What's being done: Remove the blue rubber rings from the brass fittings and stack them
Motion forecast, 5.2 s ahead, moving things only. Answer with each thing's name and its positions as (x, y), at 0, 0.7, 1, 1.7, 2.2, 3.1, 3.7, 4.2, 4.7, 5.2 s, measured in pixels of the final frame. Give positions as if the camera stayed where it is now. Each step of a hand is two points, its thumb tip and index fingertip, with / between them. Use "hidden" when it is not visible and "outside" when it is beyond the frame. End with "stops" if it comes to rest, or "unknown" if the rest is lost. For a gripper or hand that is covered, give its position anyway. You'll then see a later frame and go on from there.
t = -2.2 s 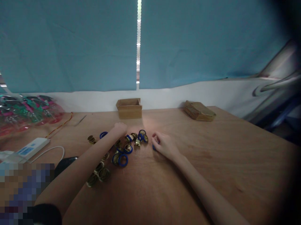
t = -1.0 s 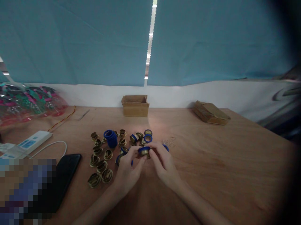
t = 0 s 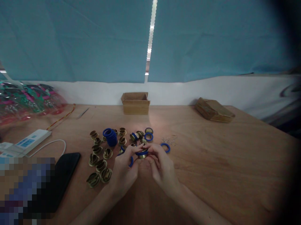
brass fitting: (142, 155) (144, 152) (143, 150) (142, 151) (142, 151) (142, 148) (142, 151) (135, 147) (143, 155) (143, 154)
blue rubber ring: (142, 153) (145, 153) (145, 152) (142, 149) (142, 149) (138, 148) (136, 151) (137, 156) (139, 160) (141, 163)
left hand: (138, 157)/(143, 151) (138, 156)/(144, 146) (137, 154)/(142, 149) (136, 152)/(136, 148) (137, 152)/(136, 149) (139, 146)/(135, 146) (142, 148)/(141, 149) (140, 147)/(136, 148) (144, 150)/(147, 159) (143, 149)/(147, 158)
right hand: (150, 156)/(146, 153) (149, 156)/(147, 153) (147, 156)/(146, 152) (144, 156)/(147, 146) (145, 155)/(148, 149) (148, 146)/(146, 149) (147, 148)/(149, 154) (157, 137)/(166, 147) (141, 160)/(151, 162) (143, 157)/(148, 162)

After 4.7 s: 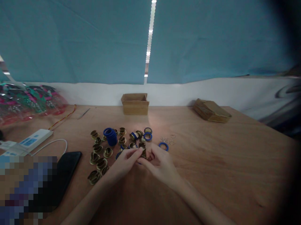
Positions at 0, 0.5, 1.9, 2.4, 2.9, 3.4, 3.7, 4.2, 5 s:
brass fitting: (142, 153) (142, 152) (146, 156) (146, 158) (141, 152) (140, 151) (134, 146) (145, 164) (146, 165)
blue rubber ring: (138, 158) (140, 161) (146, 162) (148, 161) (145, 153) (146, 153) (154, 138) (117, 128) (110, 131)
left hand: (143, 149)/(146, 157) (142, 148)/(146, 156) (145, 151)/(146, 155) (145, 150)/(146, 157) (140, 144)/(143, 148) (138, 142)/(143, 146) (140, 144)/(139, 145) (152, 168)/(149, 158) (152, 168)/(149, 157)
right hand: (140, 157)/(150, 160) (142, 155)/(147, 160) (162, 135)/(164, 142) (173, 135)/(171, 135) (148, 152)/(146, 149) (148, 152)/(146, 147) (154, 139)/(152, 135) (117, 131)/(113, 127) (108, 133)/(106, 130)

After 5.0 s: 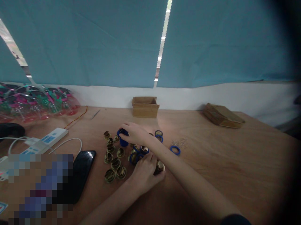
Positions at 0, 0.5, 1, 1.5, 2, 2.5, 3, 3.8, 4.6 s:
brass fitting: (159, 167) (160, 167) (157, 161) (152, 180) (133, 183) hidden hidden (126, 169) (126, 169)
brass fitting: hidden hidden hidden (133, 158) (133, 158) (133, 158) (143, 154) (159, 147) (160, 151)
blue rubber ring: hidden hidden hidden (132, 159) (132, 159) (132, 159) (142, 155) (158, 147) (159, 146)
left hand: (164, 171)/(161, 160) (164, 172)/(161, 161) (161, 164)/(159, 156) (152, 182)/(154, 177) (130, 184)/(136, 175) (126, 169)/(129, 163) (133, 145)/(130, 147) (157, 147)/(155, 141) (156, 146)/(159, 141)
right hand: (121, 134)/(119, 131) (131, 129)/(130, 126) (163, 145)/(164, 150) (164, 147)/(167, 155) (160, 152)/(160, 157) (159, 154)/(160, 159) (158, 153)/(159, 159) (163, 152)/(161, 149) (165, 153)/(164, 145)

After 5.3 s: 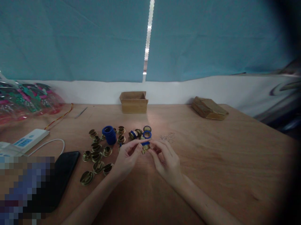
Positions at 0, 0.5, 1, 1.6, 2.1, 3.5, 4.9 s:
blue rubber ring: (146, 144) (146, 146) (148, 144) (147, 145) (146, 145) (145, 148) (140, 149)
left hand: (143, 144)/(149, 138) (144, 147)/(150, 141) (143, 152)/(148, 139) (142, 153)/(144, 142) (142, 152)/(141, 145) (141, 152)/(139, 152) (140, 145)/(138, 146)
right hand: (151, 150)/(150, 144) (152, 150)/(150, 146) (152, 149)/(150, 140) (152, 150)/(149, 142) (152, 148)/(150, 143) (146, 150)/(148, 146) (145, 148)/(145, 146)

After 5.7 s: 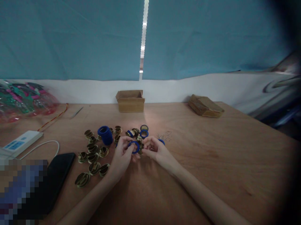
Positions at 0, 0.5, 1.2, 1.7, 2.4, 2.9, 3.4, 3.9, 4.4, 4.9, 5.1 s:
brass fitting: (137, 148) (140, 148) (142, 151) (142, 150) (140, 147) (136, 144) (135, 158) (135, 162) (135, 163) (139, 167) (144, 178)
blue rubber ring: (134, 148) hidden hidden (143, 146) (145, 147) (147, 142) (133, 123) (103, 127) stops
left hand: (135, 143)/(132, 140) (141, 144)/(143, 146) (145, 148)/(148, 150) (143, 145)/(144, 148) (137, 139)/(144, 144) (135, 138)/(139, 140) (143, 161)/(137, 156) (143, 167)/(137, 157) (143, 168)/(138, 156) (148, 173)/(140, 164) (150, 184)/(143, 173)
right hand: (142, 150)/(144, 143) (141, 151)/(144, 145) (144, 156)/(145, 153) (160, 133)/(162, 131) (148, 146)/(146, 142) (148, 146)/(146, 139) (134, 127)/(134, 121) (105, 131)/(103, 124) (103, 131)/(105, 124) (143, 129)/(143, 133) (152, 136)/(154, 142)

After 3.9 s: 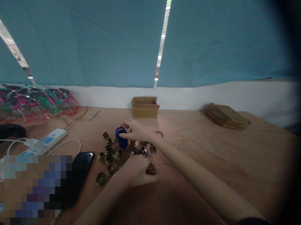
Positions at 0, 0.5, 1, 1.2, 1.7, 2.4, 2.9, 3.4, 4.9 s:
brass fitting: (150, 169) (151, 170) (155, 175) (160, 188) (137, 185) hidden hidden hidden hidden
brass fitting: hidden hidden (134, 154) (134, 154) (134, 154) hidden hidden (152, 152) (157, 154)
blue rubber ring: hidden hidden (136, 153) (136, 153) (136, 153) hidden hidden (150, 153) (155, 150)
left hand: (159, 176)/(153, 164) (159, 176)/(153, 163) (165, 183)/(156, 172) (167, 195)/(159, 183) (136, 189)/(140, 180) (139, 167)/(142, 158) (138, 152)/(137, 147) (156, 150)/(157, 149) (159, 160)/(160, 148)
right hand: (122, 135)/(121, 128) (121, 135)/(122, 128) (159, 136)/(160, 140) (169, 144)/(171, 150) (171, 147)/(170, 149) (172, 154)/(176, 151) (171, 153)/(172, 149) (158, 159)/(157, 146) (163, 156)/(161, 149)

